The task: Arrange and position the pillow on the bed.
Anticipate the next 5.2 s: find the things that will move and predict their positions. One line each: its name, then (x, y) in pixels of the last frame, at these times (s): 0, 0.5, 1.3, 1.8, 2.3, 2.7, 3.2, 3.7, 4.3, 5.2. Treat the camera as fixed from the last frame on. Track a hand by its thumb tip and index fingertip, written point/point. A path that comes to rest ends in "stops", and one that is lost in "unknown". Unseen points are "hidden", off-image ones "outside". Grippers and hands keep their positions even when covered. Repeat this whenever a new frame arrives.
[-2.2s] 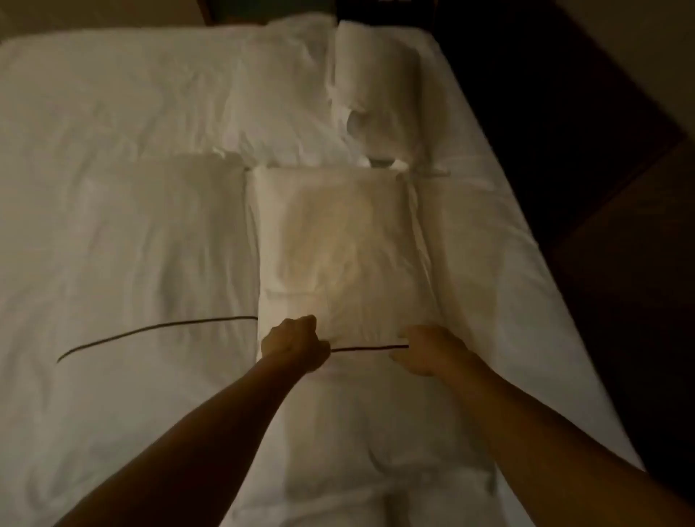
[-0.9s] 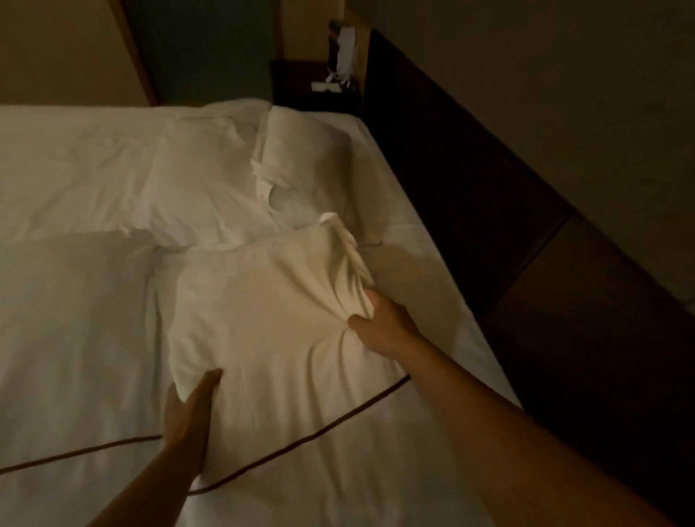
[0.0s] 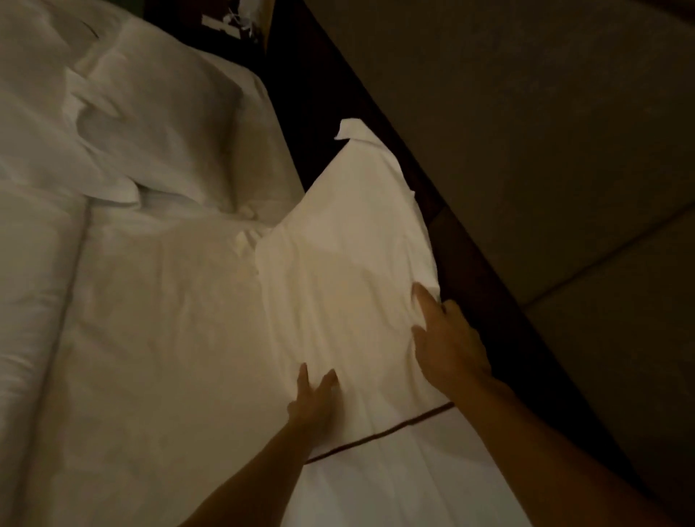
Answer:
white flanged pillow with dark stripe: (375, 369) (120, 281) stops
white pillow with dark stripe: outside outside outside outside outside outside (312, 359) (327, 375) (317, 402) hidden
left hand: (330, 373)/(311, 362) (308, 368)/(291, 354) unknown
right hand: (414, 325)/(415, 284) (403, 326)/(419, 266) outside outside outside outside (299, 277)/(326, 204) (359, 304)/(370, 263) (376, 355)/(395, 327) unknown

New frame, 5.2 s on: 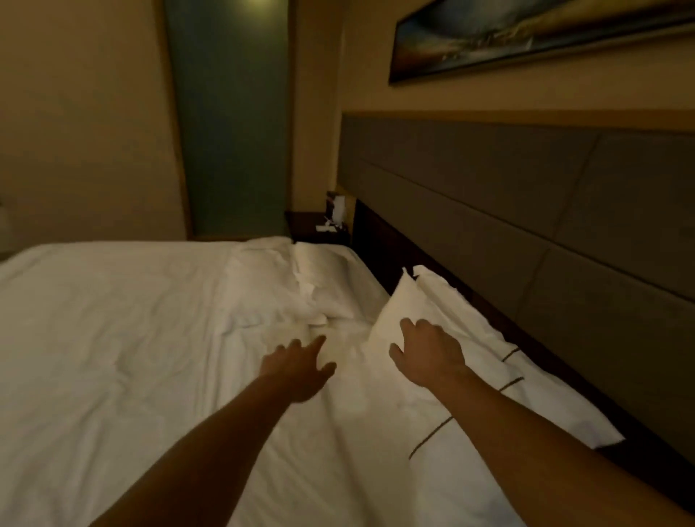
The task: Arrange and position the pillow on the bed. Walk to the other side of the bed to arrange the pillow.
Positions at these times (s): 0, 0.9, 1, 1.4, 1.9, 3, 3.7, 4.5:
right hand: (392, 342)/(403, 324) outside outside unknown

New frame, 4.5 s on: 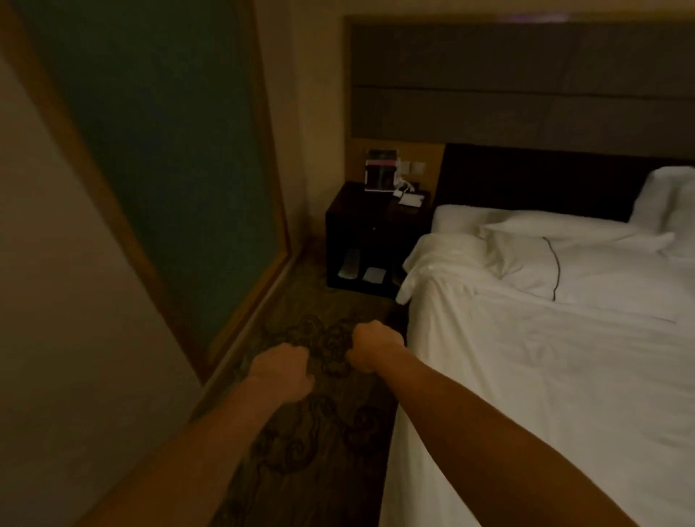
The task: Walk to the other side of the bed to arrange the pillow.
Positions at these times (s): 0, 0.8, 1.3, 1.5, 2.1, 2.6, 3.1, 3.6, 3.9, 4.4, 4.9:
plain white flanged pillow: (581, 229) (581, 229) (581, 229) (581, 229) (581, 229) (557, 232) (542, 194) (530, 192) (531, 190) (521, 196) (511, 190)
left hand: (312, 373)/(299, 365) (454, 205)/(451, 203) (501, 182)/(497, 181) (515, 175)/(512, 175) (548, 205)/(544, 207) (562, 216)/(554, 226) (556, 173)/(557, 171) (531, 173)/(533, 168) (533, 167)/(527, 170) (518, 167)/(513, 170) (547, 197)/(546, 195)
right hand: (349, 351)/(358, 352) (481, 220)/(487, 222) (527, 196)/(531, 201) (533, 192)/(536, 198) (562, 210)/(574, 222) (562, 229)/(577, 244) (545, 206)/(545, 209) (526, 194)/(524, 205) (527, 185)/(533, 194) (521, 186)/(530, 191) (553, 213)/(559, 220)

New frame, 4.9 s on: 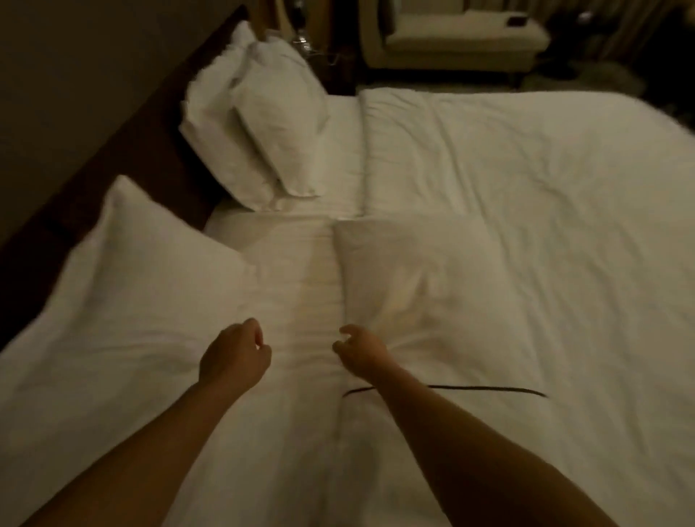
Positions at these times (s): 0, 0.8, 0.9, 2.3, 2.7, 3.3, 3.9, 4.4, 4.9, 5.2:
plain white flanged pillow: (119, 326) (119, 326) (119, 326) (119, 326) (119, 326) (119, 326) (119, 326) (119, 326) (63, 367) (73, 368)
white pillow with dark stripe: (440, 331) (449, 336) (448, 336) (230, 358) (210, 383) (214, 471) (214, 387) (218, 384) (209, 379) (200, 380)
left hand: (263, 343)/(257, 344) (420, 328)/(382, 336) (406, 328)/(384, 335) (183, 371)/(133, 362) (107, 430)/(74, 420) outside outside (167, 425)/(87, 404) (115, 416)/(87, 425) (102, 412)/(92, 411)
right hand: (333, 345)/(339, 333) (519, 351)/(524, 359) (513, 350)/(522, 361) (280, 408)/(269, 423) (254, 493)/(276, 470) outside/(283, 492) (271, 513)/(299, 493) (271, 444)/(264, 451) (238, 451)/(281, 437) (232, 459)/(278, 425)

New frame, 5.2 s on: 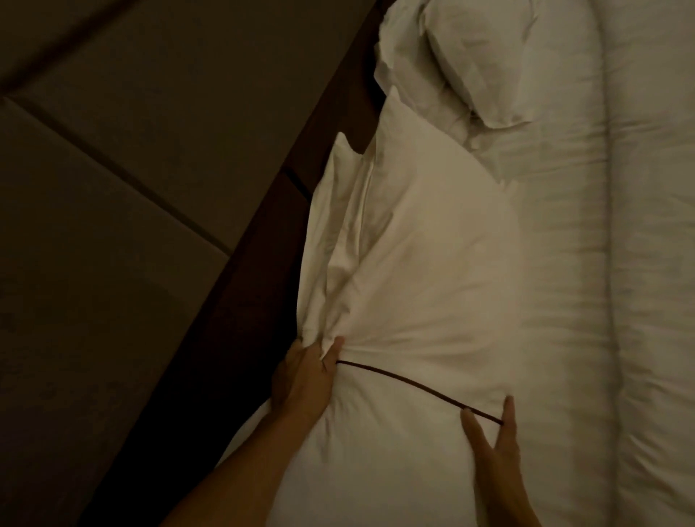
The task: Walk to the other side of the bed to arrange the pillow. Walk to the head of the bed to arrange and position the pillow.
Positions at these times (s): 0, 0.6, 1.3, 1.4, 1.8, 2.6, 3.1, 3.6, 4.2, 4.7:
plain white flanged pillow: (315, 293) (312, 244) (308, 267) (307, 260) (317, 248) (306, 269) stops
white pillow with dark stripe: (418, 321) (397, 284) (398, 308) (399, 311) (401, 293) stops
left hand: (340, 334)/(328, 335) (320, 264)/(311, 289) (330, 305)/(316, 314) (342, 293)/(317, 292) (335, 277)/(325, 280) (272, 428)/(252, 416) unknown
right hand: (458, 411)/(505, 388) (411, 337)/(446, 320) (430, 383)/(475, 363) (445, 357)/(494, 337) (414, 324)/(460, 307) outside unknown

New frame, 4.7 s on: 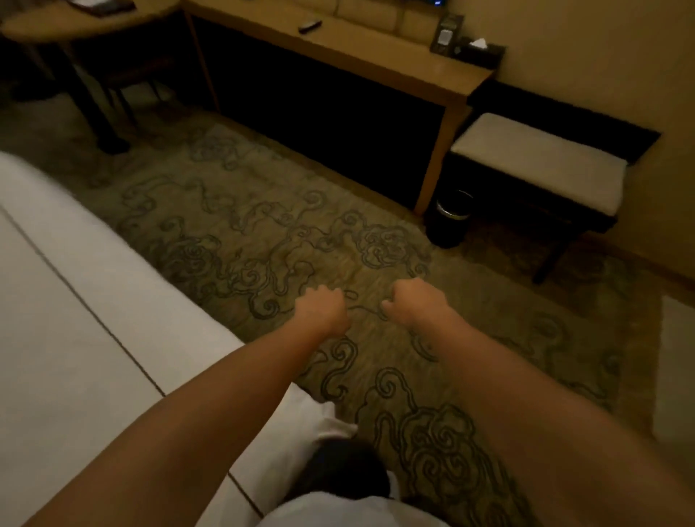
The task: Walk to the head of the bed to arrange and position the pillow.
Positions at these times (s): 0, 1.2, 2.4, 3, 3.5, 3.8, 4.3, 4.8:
left hand: (349, 311)/(335, 300) (137, 82)/(128, 91) outside outside outside outside outside outside
right hand: (381, 300)/(395, 299) (155, 74)/(160, 80) outside outside outside outside outside outside

